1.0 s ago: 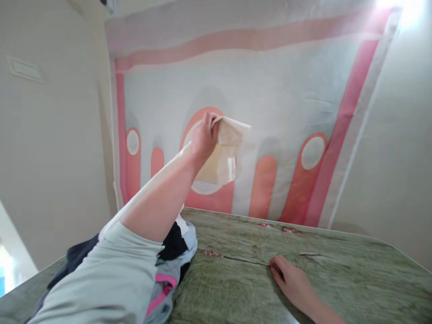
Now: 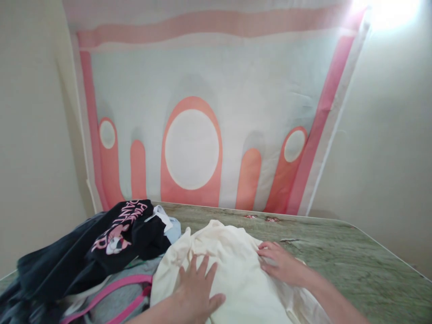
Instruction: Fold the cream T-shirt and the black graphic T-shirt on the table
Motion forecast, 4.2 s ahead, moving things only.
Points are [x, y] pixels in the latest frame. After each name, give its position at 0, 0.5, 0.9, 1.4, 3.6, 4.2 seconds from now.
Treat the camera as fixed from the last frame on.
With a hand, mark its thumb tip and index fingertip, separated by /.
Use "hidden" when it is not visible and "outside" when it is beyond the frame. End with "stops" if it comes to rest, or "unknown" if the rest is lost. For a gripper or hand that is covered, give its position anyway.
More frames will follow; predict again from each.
cream T-shirt: [233, 274] [241, 271] [244, 265] [263, 266] [245, 273] [245, 270]
left hand: [222, 296]/[217, 264] [237, 251]/[244, 237] [209, 236]/[208, 224] [195, 227]/[200, 213] [211, 237]/[208, 225] [215, 238]/[212, 226]
right hand: [266, 267]/[257, 257] [288, 291]/[300, 303] [282, 254]/[283, 255] [312, 229]/[317, 228] outside/[300, 321] [298, 246]/[300, 236]

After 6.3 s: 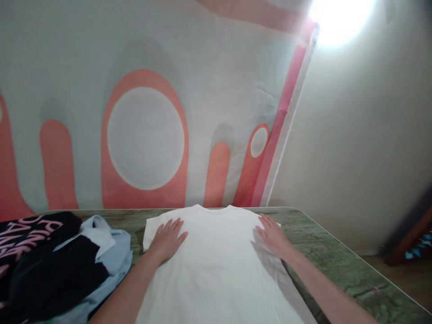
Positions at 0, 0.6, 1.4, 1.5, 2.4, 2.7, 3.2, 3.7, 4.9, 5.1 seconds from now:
cream T-shirt: [217, 268] [217, 268] [217, 268] [217, 268] [217, 268] [217, 268] [202, 315] [207, 304] [211, 301] [209, 285]
left hand: [185, 234]/[183, 223] [183, 231]/[181, 221] [205, 288]/[203, 258] [205, 287]/[203, 257] [197, 274]/[199, 250] [182, 257]/[181, 242] [151, 246]/[149, 228] [157, 241]/[157, 236] [157, 241]/[162, 226] [184, 251]/[187, 239]
right hand: [259, 229]/[260, 219] [270, 236]/[273, 227] [276, 270]/[277, 250] [282, 265]/[285, 249] [260, 276]/[255, 251] [265, 282]/[261, 256] [250, 308]/[246, 273] outside/[191, 303] outside [193, 293]/[193, 262]

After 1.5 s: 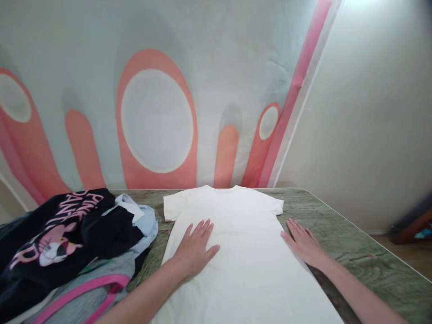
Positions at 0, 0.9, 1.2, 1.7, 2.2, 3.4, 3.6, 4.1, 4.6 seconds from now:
cream T-shirt: [240, 250] [240, 250] [240, 250] [216, 259] [219, 252] [223, 251] [222, 242] stops
left hand: [217, 247]/[214, 226] [210, 238]/[210, 221] [197, 226]/[194, 215] [170, 217]/[167, 203] [175, 214]/[174, 210] [175, 213]/[178, 201] [198, 221]/[200, 213] [206, 231]/[204, 217] [209, 238]/[204, 218]
right hand: [283, 234]/[288, 222] [264, 241]/[260, 223] [268, 246]/[265, 227] [255, 262]/[251, 239] [213, 289]/[207, 257] [217, 321]/[202, 282] [208, 250]/[206, 229] [249, 205]/[253, 198] [237, 197]/[238, 193]

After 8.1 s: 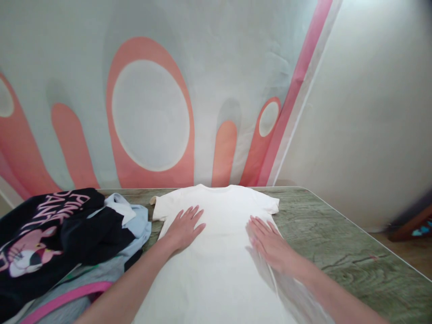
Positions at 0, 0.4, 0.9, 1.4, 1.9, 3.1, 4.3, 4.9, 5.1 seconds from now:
cream T-shirt: [219, 248] [219, 248] [219, 248] [219, 248] [227, 243] [234, 237] [231, 241] stops
right hand: [252, 242]/[248, 225] [277, 255]/[273, 234] [262, 300]/[252, 262] [276, 289]/[269, 256] [261, 239]/[258, 222] [288, 243]/[287, 228] [297, 270]/[295, 248] [290, 282]/[283, 254] [294, 279]/[290, 252]

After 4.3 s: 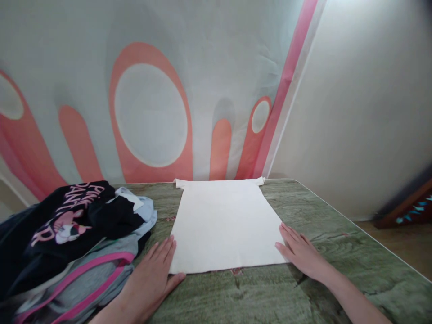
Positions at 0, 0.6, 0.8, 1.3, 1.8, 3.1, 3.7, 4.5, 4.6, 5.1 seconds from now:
cream T-shirt: [225, 221] [225, 221] [225, 221] [228, 222] [226, 221] [226, 223] [226, 223] [227, 225] [227, 228] [226, 233]
left hand: [184, 273]/[179, 244] [188, 279]/[187, 248] [185, 269]/[180, 248] [180, 253]/[183, 240] [181, 257]/[187, 237] [181, 262]/[180, 249] [174, 251]/[174, 250] [167, 257]/[176, 234] [164, 267]/[178, 240] [180, 263]/[183, 243]
right hand: [280, 244]/[281, 228] [274, 254]/[270, 234] [278, 251]/[276, 232] [298, 234]/[295, 233] [293, 239]/[296, 244] [258, 246]/[253, 226] [284, 230]/[286, 221] [294, 241]/[289, 233] [298, 247]/[291, 236] [279, 242]/[274, 224]

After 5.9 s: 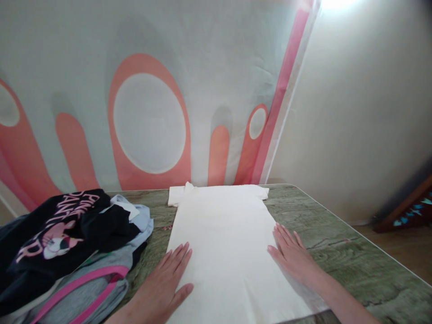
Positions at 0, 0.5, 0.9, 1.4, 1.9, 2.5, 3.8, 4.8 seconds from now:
cream T-shirt: [226, 243] [226, 244] [220, 245] [220, 245] [220, 245] [220, 245] [215, 236] [218, 232]
left hand: [189, 284]/[194, 253] [184, 301]/[193, 265] [205, 262]/[208, 241] [205, 269]/[208, 243] [213, 234]/[208, 220] [202, 233]/[197, 218] [171, 214]/[166, 202] [201, 201]/[195, 194]
right hand: [271, 248]/[274, 229] [274, 262]/[272, 245] [251, 253]/[248, 234] unknown

